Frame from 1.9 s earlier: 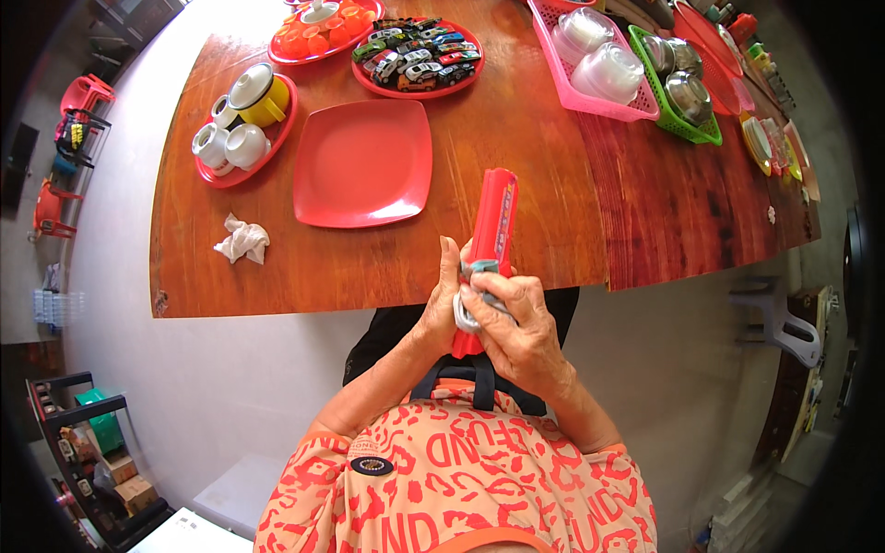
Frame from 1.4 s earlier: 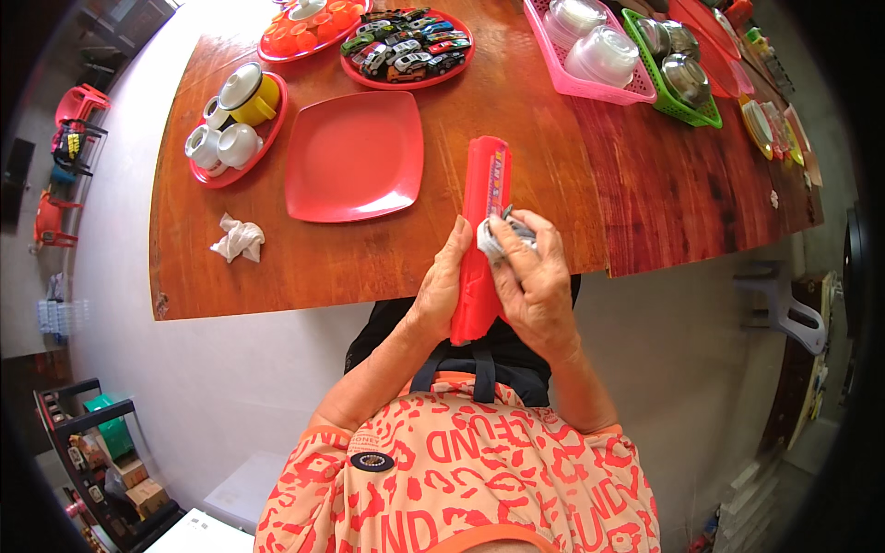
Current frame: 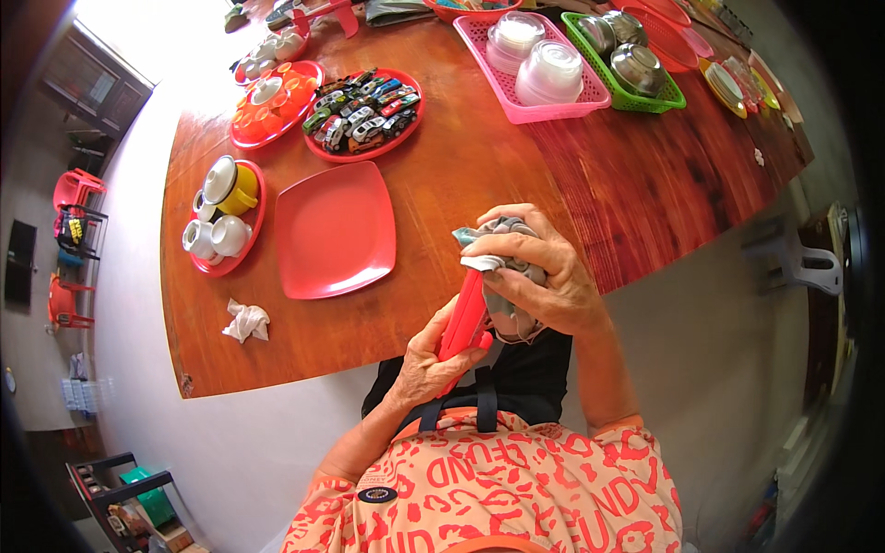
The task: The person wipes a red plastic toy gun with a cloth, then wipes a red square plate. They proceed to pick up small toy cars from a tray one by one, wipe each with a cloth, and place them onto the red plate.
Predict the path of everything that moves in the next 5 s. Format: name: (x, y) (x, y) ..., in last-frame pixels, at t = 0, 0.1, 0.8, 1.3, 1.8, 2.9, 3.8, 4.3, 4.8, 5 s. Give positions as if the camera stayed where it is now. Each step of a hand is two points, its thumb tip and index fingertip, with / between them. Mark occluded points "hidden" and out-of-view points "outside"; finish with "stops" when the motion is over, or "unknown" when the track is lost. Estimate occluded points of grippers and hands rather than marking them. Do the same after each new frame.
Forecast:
red plastic toy gun: (466, 315) (471, 318) (488, 346) (471, 310) (426, 265) (384, 276) (394, 260) (394, 229) (376, 242) (359, 242)
grey wiping cloth: (506, 270) (515, 284) (542, 324) (526, 300) (473, 306) (485, 336) (513, 244) stops
left hand: (483, 354)/(469, 294) (487, 359)/(473, 298) (492, 377)/(489, 319) (470, 346)/(466, 295) (406, 300)/(445, 276) (342, 270)/(374, 247) (379, 255)/(392, 246) (391, 227)/(396, 221) (366, 233)/(377, 234) (344, 234)/(354, 233)
right hand: (493, 273)/(482, 252) (493, 278)/(481, 264) (519, 313)/(509, 306) (546, 258)/(537, 233) (444, 339)/(448, 296) (479, 304)/(476, 303) (439, 319)/(448, 259) (425, 301)/(441, 233) (422, 327)/(414, 247) (407, 314)/(392, 245)

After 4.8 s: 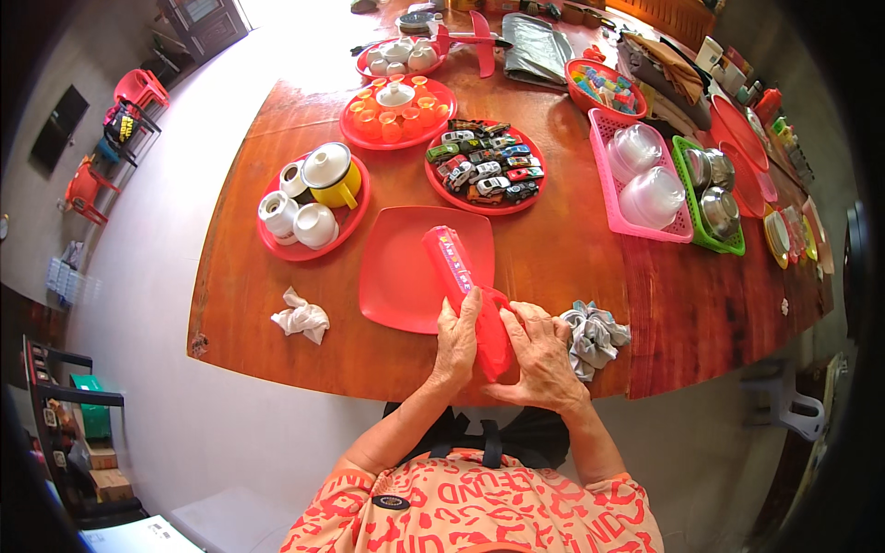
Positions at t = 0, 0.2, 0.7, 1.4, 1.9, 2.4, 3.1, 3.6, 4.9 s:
red plastic toy gun: (473, 297) (457, 291) (436, 261) (417, 259) (407, 262) (415, 271) (433, 277) (498, 189) (533, 108)
red square plate: (422, 268) (422, 268) (422, 268) (422, 268) (422, 268) (422, 268) (453, 283) (442, 285) (437, 281)
left hand: (470, 287)/(473, 288) (449, 280)/(450, 279) (424, 273)/(403, 257) (381, 281)/(350, 265) (362, 282)/(357, 276) (370, 294)/(369, 288) (395, 301)/(393, 296) (373, 300)/(371, 293) (369, 313)/(363, 306)
right hand: (486, 386)/(507, 314) (475, 369)/(488, 306) (453, 318)/(464, 271) (441, 303)/(441, 271) (436, 305)/(432, 274) (447, 311)/(440, 283) (467, 319)/(458, 290) (524, 243)/(523, 209) (564, 177)/(564, 176)

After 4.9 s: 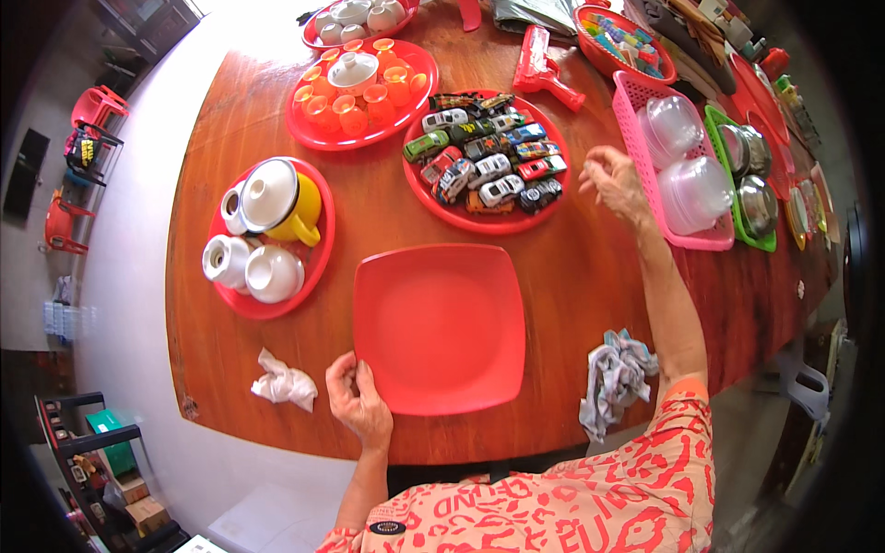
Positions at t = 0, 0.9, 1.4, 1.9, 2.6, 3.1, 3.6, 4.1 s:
grey wiping cloth: (617, 379) (617, 379) (617, 379) (612, 411) (498, 378) (437, 338) (423, 347) (414, 349)
red square plate: (438, 329) (433, 332) (434, 354) (432, 360) (451, 379) (454, 381) (452, 384) (451, 376)
round red tray of toy cars: (487, 162) (538, 197) (582, 261) (586, 275) stops
left hand: (361, 363)/(352, 356) (350, 341)/(337, 328) (357, 371)/(348, 356) (366, 372)/(353, 359) (385, 385)/(375, 370) stops
right hand: (583, 159)/(581, 156) (564, 244)/(572, 238) (606, 303)/(610, 297) (615, 399)/(643, 377) (485, 383)/(474, 356) (415, 365)/(398, 334) (403, 363)/(384, 338) (398, 377)/(378, 346)

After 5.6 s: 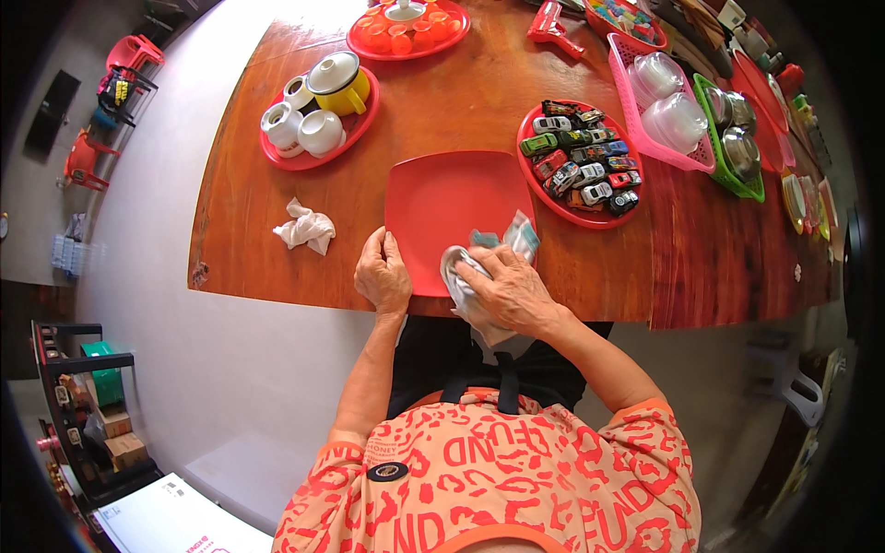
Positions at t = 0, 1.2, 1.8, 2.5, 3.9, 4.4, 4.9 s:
grey wiping cloth: (484, 274) (477, 200) (465, 249) (583, 399) hidden (611, 331) (588, 282)
red square plate: (459, 223) (463, 228) (463, 226) (432, 216) (434, 226) (432, 211) (422, 205)
left hand: (389, 233)/(385, 228) (395, 239)/(391, 232) (390, 235)/(387, 230) (365, 224)/(360, 216) (441, 310)/(436, 282) (432, 284)/(438, 274) (426, 281)/(430, 264)
right hand: (469, 299)/(458, 263) (458, 224)/(473, 165) (452, 280)/(448, 235) (593, 377)/(591, 386) (540, 375)/(541, 377) (611, 297)/(614, 290) (585, 239)/(586, 226)

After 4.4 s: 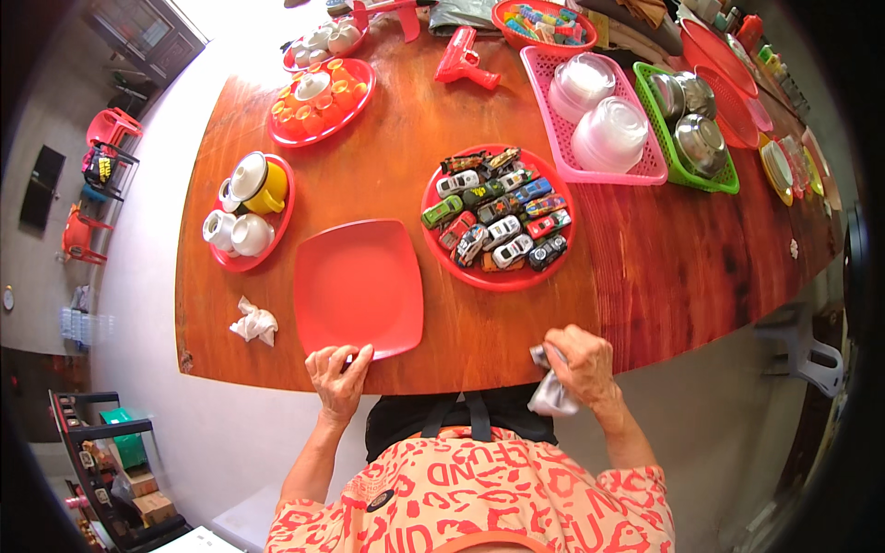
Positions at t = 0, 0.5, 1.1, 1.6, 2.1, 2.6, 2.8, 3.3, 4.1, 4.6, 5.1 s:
grey wiping cloth: (552, 384) (522, 336) (542, 355) (542, 351) (550, 356) (603, 298) (597, 301) (568, 326) (549, 352) (441, 330) (457, 340)
red square plate: (358, 290) (348, 287) (350, 259) (344, 268) stops
round red tray of toy cars: (498, 217) (496, 219) (494, 240) stops
green toy car: (442, 212) (442, 212) (442, 212) (442, 212) (442, 212) (442, 212) (449, 258) (428, 293) (449, 324) (448, 319) (447, 313)
left hand: (367, 359)/(369, 351) (362, 357)/(359, 344) (404, 322)/(400, 307) (379, 335)/(382, 326) (373, 333)/(375, 326) (450, 273)/(430, 252) (452, 270)/(438, 255) (437, 306)/(431, 282) (434, 327)/(445, 301) (420, 326)/(442, 301) (434, 321)/(456, 304)
right hand: (550, 349)/(551, 342) (514, 292)/(512, 279) (533, 318)/(529, 303) (541, 310)/(542, 294) (550, 320)/(547, 298) (594, 287)/(610, 262) (589, 290)/(606, 262) (577, 297)/(586, 286) (553, 345)/(559, 328) (450, 343)/(435, 313) (467, 335)/(450, 317)

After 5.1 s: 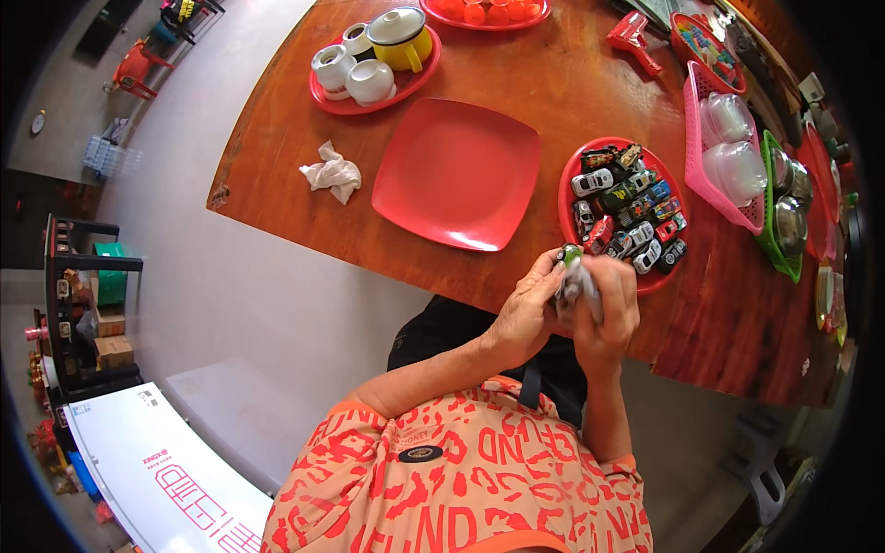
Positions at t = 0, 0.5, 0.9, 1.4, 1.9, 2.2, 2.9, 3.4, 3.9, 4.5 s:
grey wiping cloth: (578, 288) (548, 300) (580, 262) (589, 292) (561, 319) (573, 263) (633, 275) (565, 322) (577, 301) (588, 306)
green toy car: (571, 257) (565, 256) (568, 260) (572, 265) (563, 257) (565, 266) (570, 284) (564, 264) (559, 266) (561, 274)
left hand: (555, 259)/(579, 252) (518, 239)/(562, 242) (543, 251)/(574, 246) (526, 233)/(569, 234) (539, 231)/(551, 236) (539, 247)/(557, 247) (545, 261)/(558, 260) (535, 240)/(539, 240) (526, 248)/(537, 246) (531, 251)/(547, 239)
right hand: (585, 287)/(587, 261) (540, 325)/(544, 304) (566, 275)/(579, 239) (572, 307)/(590, 278) (550, 339)/(559, 314) (561, 278)/(576, 245) (631, 275)/(648, 248) (556, 351)/(562, 326) (561, 321)/(570, 303) (573, 321)/(589, 298)

